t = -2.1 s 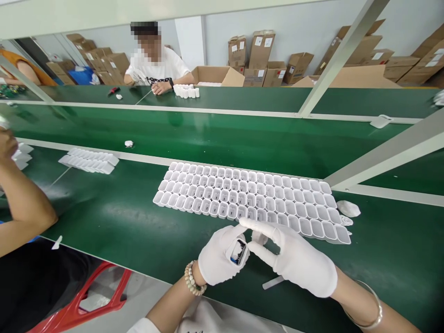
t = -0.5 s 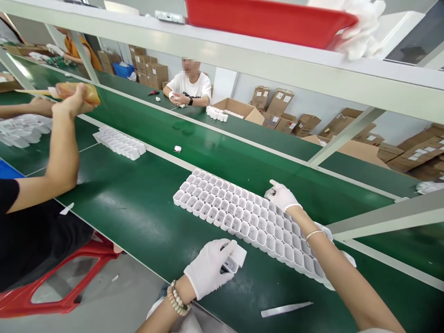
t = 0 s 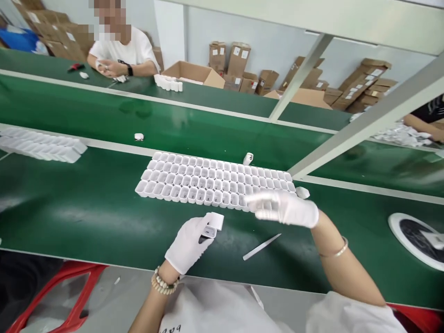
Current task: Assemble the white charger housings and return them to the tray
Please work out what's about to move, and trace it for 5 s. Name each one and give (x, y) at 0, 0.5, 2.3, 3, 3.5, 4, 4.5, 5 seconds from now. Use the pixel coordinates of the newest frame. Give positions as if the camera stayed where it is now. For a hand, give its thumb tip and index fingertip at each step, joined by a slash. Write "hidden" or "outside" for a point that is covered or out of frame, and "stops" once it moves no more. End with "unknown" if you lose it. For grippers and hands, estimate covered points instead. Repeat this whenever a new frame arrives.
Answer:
white charger housing: (209, 232) (206, 232) (204, 234) (210, 237) (195, 238) (199, 232) (202, 242) (202, 245)
metal tweezers: (262, 247) (258, 249) (254, 234) (240, 235) stops
circuit board with white coating: (139, 137) (139, 137) (139, 137) (139, 137) (205, 151) (219, 152) (224, 230) (218, 243)
left hand: (207, 237)/(213, 216) (204, 235)/(210, 214) (200, 239)/(208, 217) (213, 244)/(216, 222) (208, 236)/(204, 228) (213, 237)/(209, 223) (198, 244)/(209, 232) (200, 244)/(210, 235)
right hand: (254, 211)/(245, 196) (260, 243)/(262, 242) (262, 240)/(251, 239) (205, 157)/(198, 154) (203, 155)/(203, 153) (217, 154)/(219, 149) (228, 236)/(219, 225) (223, 247)/(212, 237)

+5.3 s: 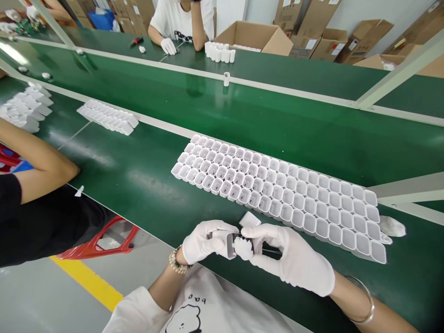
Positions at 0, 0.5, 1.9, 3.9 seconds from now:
white charger housing: (225, 244) (227, 242) (229, 243) (331, 164)
right hand: (249, 256)/(238, 241) (251, 254)/(244, 258) (225, 255)/(221, 233) (338, 247)/(344, 229)

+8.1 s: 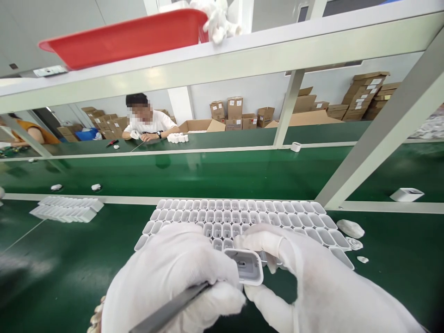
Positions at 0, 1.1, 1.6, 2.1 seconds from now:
metal tweezers: (173, 307) (179, 310) (181, 311) (181, 314)
left hand: (238, 286)/(236, 293) (252, 298)/(235, 294) (241, 293)/(234, 296) (243, 297)/(234, 297)

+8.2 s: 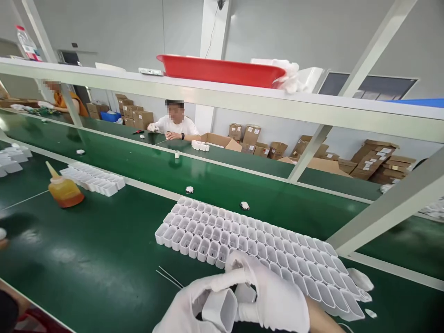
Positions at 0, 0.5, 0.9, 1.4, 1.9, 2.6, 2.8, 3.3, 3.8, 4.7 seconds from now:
white charger housing: hidden hidden hidden (235, 297) (227, 325) (229, 314) (230, 314) (225, 311) (229, 312) (260, 204)
circuit board with white coating: (245, 205) (256, 208) (263, 214) (264, 286) (262, 296) (250, 298) (250, 301) (244, 297) (241, 296) hidden
right hand: (231, 330)/(212, 295) (248, 209)/(247, 206) (257, 210)/(256, 210) (266, 307)/(258, 269) (263, 328)/(255, 296) (257, 329)/(245, 296) (256, 331)/(248, 306) (249, 332)/(240, 285) outside/(222, 293) (249, 204)/(250, 203)

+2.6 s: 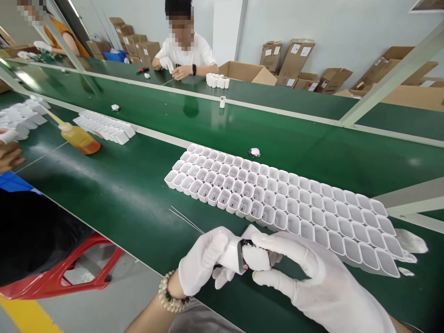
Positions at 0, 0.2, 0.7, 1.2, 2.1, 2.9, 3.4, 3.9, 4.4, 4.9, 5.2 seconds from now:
white charger housing: (250, 231) (250, 231) hidden hidden (251, 236) (242, 243) (233, 248) (231, 258) (230, 254) (231, 251) (232, 250)
white charger housing: (232, 253) (233, 253) (229, 251) (233, 252) (293, 146) (343, 167) stops
circuit board with white coating: (255, 257) (254, 256) (248, 251) (243, 251) hidden hidden hidden hidden hidden hidden hidden
circuit board with white coating: (255, 152) (255, 152) (255, 152) (255, 152) hidden hidden (342, 160) (263, 280) (254, 267) (253, 260) (252, 259)
left hand: (224, 231)/(237, 257) (227, 230)/(239, 260) (225, 229)/(235, 255) (223, 229)/(239, 255) (246, 261)/(261, 241) unknown
right hand: (260, 268)/(251, 243) (259, 268)/(253, 249) (252, 266)/(247, 231) (237, 268)/(228, 236) (272, 152)/(274, 152) unknown

